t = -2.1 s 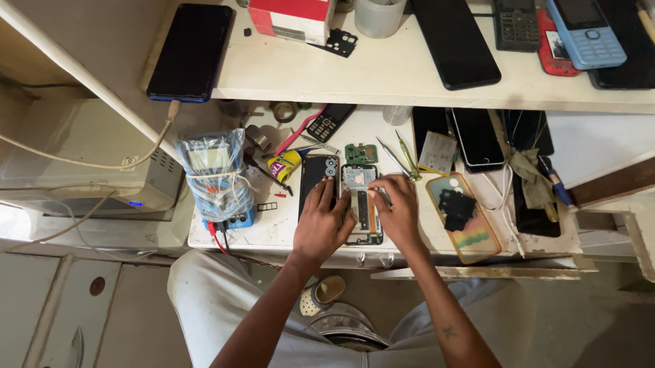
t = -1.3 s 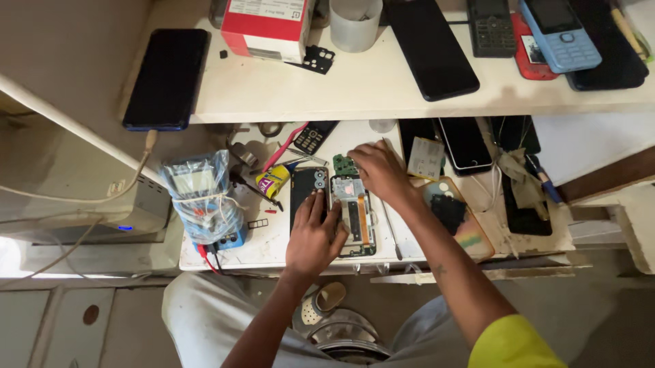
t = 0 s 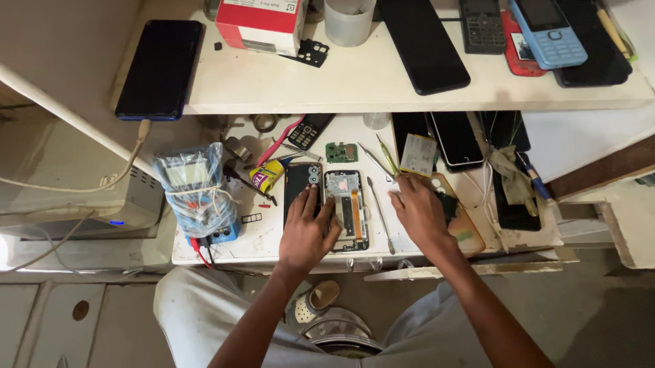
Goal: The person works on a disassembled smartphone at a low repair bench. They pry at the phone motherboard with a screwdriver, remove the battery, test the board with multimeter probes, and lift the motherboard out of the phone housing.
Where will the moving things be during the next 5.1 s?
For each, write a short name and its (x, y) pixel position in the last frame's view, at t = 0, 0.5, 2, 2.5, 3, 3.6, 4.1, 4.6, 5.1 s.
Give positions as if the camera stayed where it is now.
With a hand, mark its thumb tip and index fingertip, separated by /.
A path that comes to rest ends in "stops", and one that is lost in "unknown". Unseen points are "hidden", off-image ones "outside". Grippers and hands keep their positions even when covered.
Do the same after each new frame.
silver tweezers: (378, 163) (380, 157) (373, 257) (362, 252) hidden hidden (369, 257) (379, 250) (387, 244)
left hand: (334, 220)/(329, 196) (336, 221)/(330, 195) (328, 214)/(320, 190) (329, 213)/(321, 191) (328, 215)/(321, 193) (328, 214)/(321, 192) (329, 215)/(322, 193) (331, 221)/(328, 194) (337, 278)/(337, 245)
right hand: (392, 194)/(398, 180) (393, 176)/(400, 178) (358, 255)/(361, 242) (352, 249)/(352, 241) (353, 256)/(357, 250) (353, 256)/(359, 253) (364, 251)/(361, 233) (396, 237)/(395, 233) (397, 235)/(397, 229)

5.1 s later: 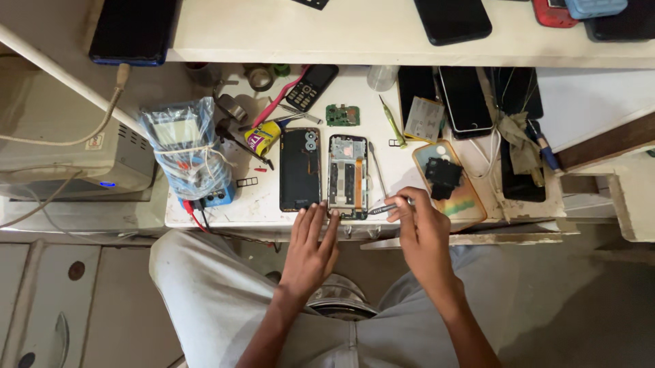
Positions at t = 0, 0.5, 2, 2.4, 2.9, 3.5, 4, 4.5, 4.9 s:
metal pry tool: (380, 176) (380, 176) (380, 176) (380, 176) (383, 167) (369, 217) (372, 233) (372, 223) (368, 232)
silver tweezers: (389, 208) (371, 211) (405, 180) (391, 171) (396, 176) stops
left hand: (334, 245)/(335, 212) (336, 245)/(336, 212) (342, 249)/(330, 209) (341, 251)/(330, 210) (335, 234)/(322, 202) (326, 214)/(328, 194) (330, 214)/(334, 199) stops
right hand: (398, 202)/(398, 196) (388, 204)/(391, 197) (410, 187)/(418, 187) (389, 182)/(391, 178) (385, 181)/(392, 167) (375, 232)/(368, 225) (378, 241)/(370, 241) (381, 225)/(378, 237) (375, 243)/(372, 247)

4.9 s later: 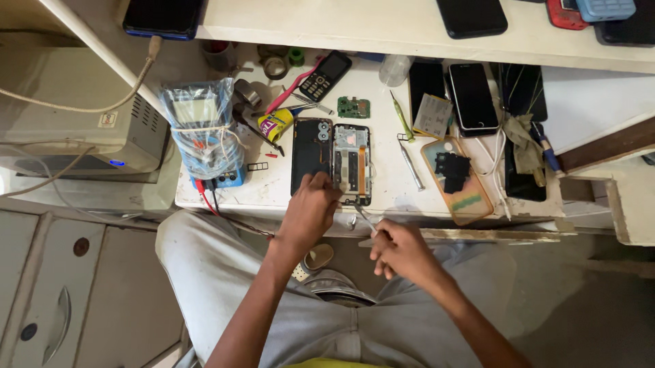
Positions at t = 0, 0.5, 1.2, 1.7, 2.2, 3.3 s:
metal pry tool: (372, 226) (367, 226) (367, 228) (365, 227) (365, 227) (400, 185)
left hand: (335, 205)/(340, 197) (334, 204)/(340, 198) (333, 203)/(341, 198) (334, 203)/(341, 199) (332, 205)/(339, 201) (333, 228)/(339, 201)
right hand: (377, 238)/(374, 242) (372, 244)/(368, 245) (371, 243)/(366, 245) (368, 244)/(365, 245) (367, 243)/(363, 246) (402, 194)/(406, 191)

